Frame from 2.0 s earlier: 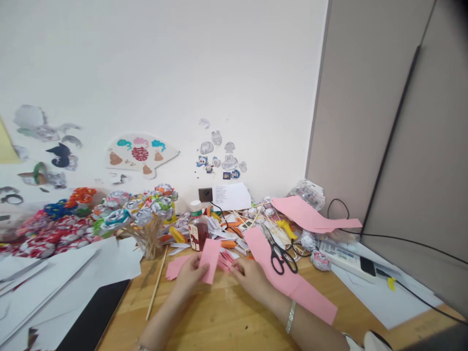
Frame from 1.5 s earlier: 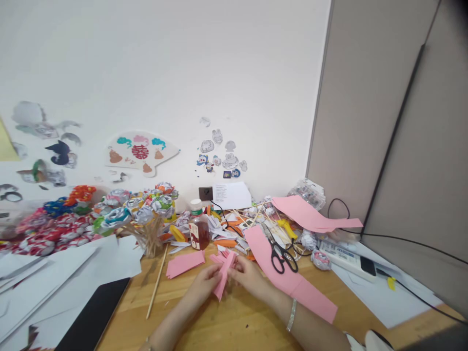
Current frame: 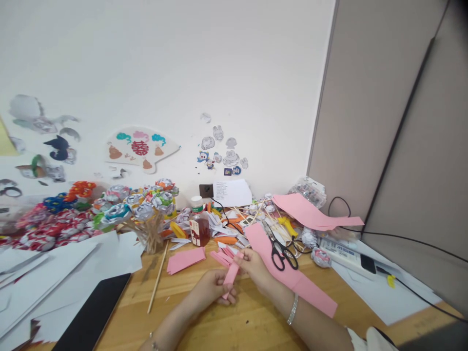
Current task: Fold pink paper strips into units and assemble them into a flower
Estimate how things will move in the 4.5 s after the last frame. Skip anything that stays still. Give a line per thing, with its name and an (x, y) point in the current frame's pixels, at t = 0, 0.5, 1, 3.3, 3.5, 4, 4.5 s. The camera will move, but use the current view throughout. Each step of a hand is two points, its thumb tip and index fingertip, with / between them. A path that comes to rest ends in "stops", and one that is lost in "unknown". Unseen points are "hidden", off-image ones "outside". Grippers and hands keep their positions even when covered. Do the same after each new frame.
pink paper strip: (232, 274) (231, 275) (231, 275) (227, 283) stops
left hand: (236, 285)/(236, 285) (235, 283)/(234, 285) (236, 286)/(233, 289) (235, 276)/(236, 288) (234, 275)/(235, 287) stops
right hand: (234, 257)/(239, 262) (234, 257)/(239, 262) (233, 258)/(239, 262) (228, 273)/(226, 260) (230, 265)/(227, 264) (230, 265)/(235, 272) (230, 265)/(232, 273)

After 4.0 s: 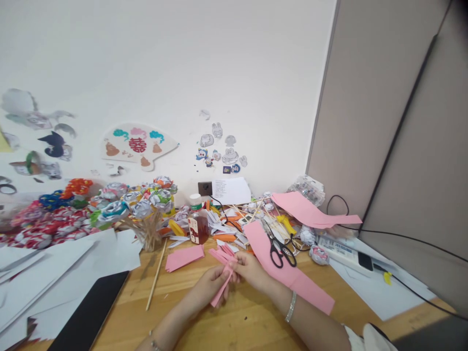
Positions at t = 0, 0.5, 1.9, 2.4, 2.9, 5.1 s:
pink paper strip: (224, 281) (224, 280) (229, 270) (223, 289) (225, 279) (229, 289)
left hand: (232, 269)/(233, 282) (233, 270)/(233, 285) (229, 287)/(219, 299) (227, 268)/(237, 285) (230, 265)/(231, 272) unknown
right hand: (229, 262)/(233, 269) (229, 263)/(231, 270) (239, 247)/(238, 255) (231, 264)/(228, 269) (229, 262)/(227, 256) (229, 265)/(226, 264)

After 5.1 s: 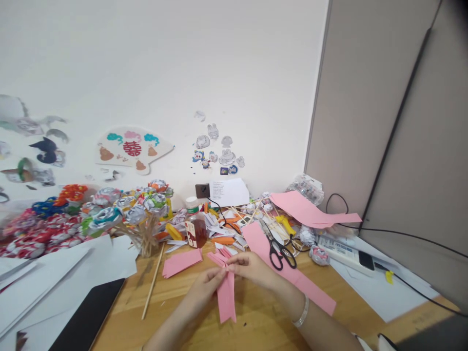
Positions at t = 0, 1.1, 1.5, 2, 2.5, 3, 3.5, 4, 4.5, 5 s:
pink paper strip: (227, 294) (228, 304) (226, 300) (226, 295) (225, 302) (224, 306) (227, 294) (228, 292) (225, 297) (223, 298)
right hand: (226, 270)/(224, 268) (227, 280)/(231, 278) (228, 283)/(232, 282) (229, 266)/(226, 274) (226, 274)/(230, 275) (227, 280)/(230, 277) (230, 271)/(226, 272) (230, 271)/(227, 277) (225, 271)/(228, 272) (225, 273)/(230, 276)

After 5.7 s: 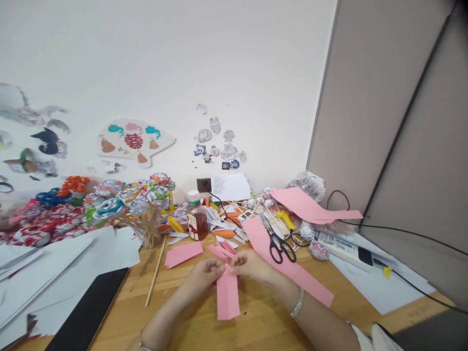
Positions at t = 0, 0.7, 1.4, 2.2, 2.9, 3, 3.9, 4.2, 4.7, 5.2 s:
pink paper strip: (228, 293) (228, 298) (225, 296) (227, 299) (228, 295) (230, 291) (226, 269) (233, 260) (225, 266) (219, 272)
left hand: (230, 266)/(224, 274) (231, 267)/(229, 273) (229, 265)/(227, 275) (228, 265)/(226, 276) (228, 261)/(224, 270) (229, 261)/(224, 272) (220, 253)/(214, 264) (227, 260)/(219, 275) (226, 259)/(225, 263) (224, 258)/(217, 270)

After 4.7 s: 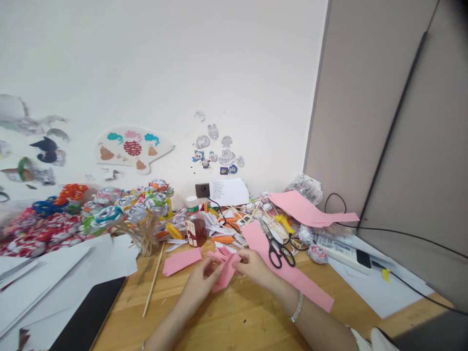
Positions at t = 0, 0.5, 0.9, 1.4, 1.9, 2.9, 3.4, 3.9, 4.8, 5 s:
pink paper strip: (224, 272) (218, 279) (218, 280) (221, 286) (225, 292) (235, 289) (232, 284) (231, 285) (233, 292) (233, 294)
left hand: (226, 265)/(224, 269) (223, 265)/(216, 276) (225, 265)/(220, 274) (226, 264)/(225, 275) (227, 264)/(222, 280) (229, 269)/(230, 276) (230, 270)/(226, 274) (228, 267)/(230, 276) (231, 273)/(231, 282) (232, 276)/(230, 284)
right hand: (233, 265)/(236, 268) (231, 257)/(229, 272) (229, 262)/(229, 271) (225, 268)/(230, 270) (225, 272)/(229, 274) (226, 266)/(226, 270) (228, 263)/(228, 268) (228, 265)/(230, 267) (226, 272)/(230, 276) (226, 276)/(231, 278)

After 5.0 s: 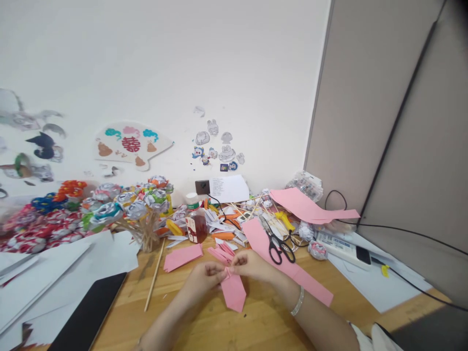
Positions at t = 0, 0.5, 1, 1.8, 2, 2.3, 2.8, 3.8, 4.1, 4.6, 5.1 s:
pink paper strip: (233, 290) (232, 292) (231, 293) (224, 299) (224, 300) (223, 303) (222, 299) (223, 291) (224, 287) (227, 296) (224, 286)
right hand: (227, 272)/(232, 274) (227, 270)/(232, 273) (226, 274)/(232, 273) (229, 280)/(230, 280) (230, 281)/(230, 281) (231, 283)/(231, 283) (228, 278)/(229, 282) (227, 269)/(231, 275) (229, 269)/(231, 273) (232, 268)/(235, 276) (232, 262)/(237, 272)

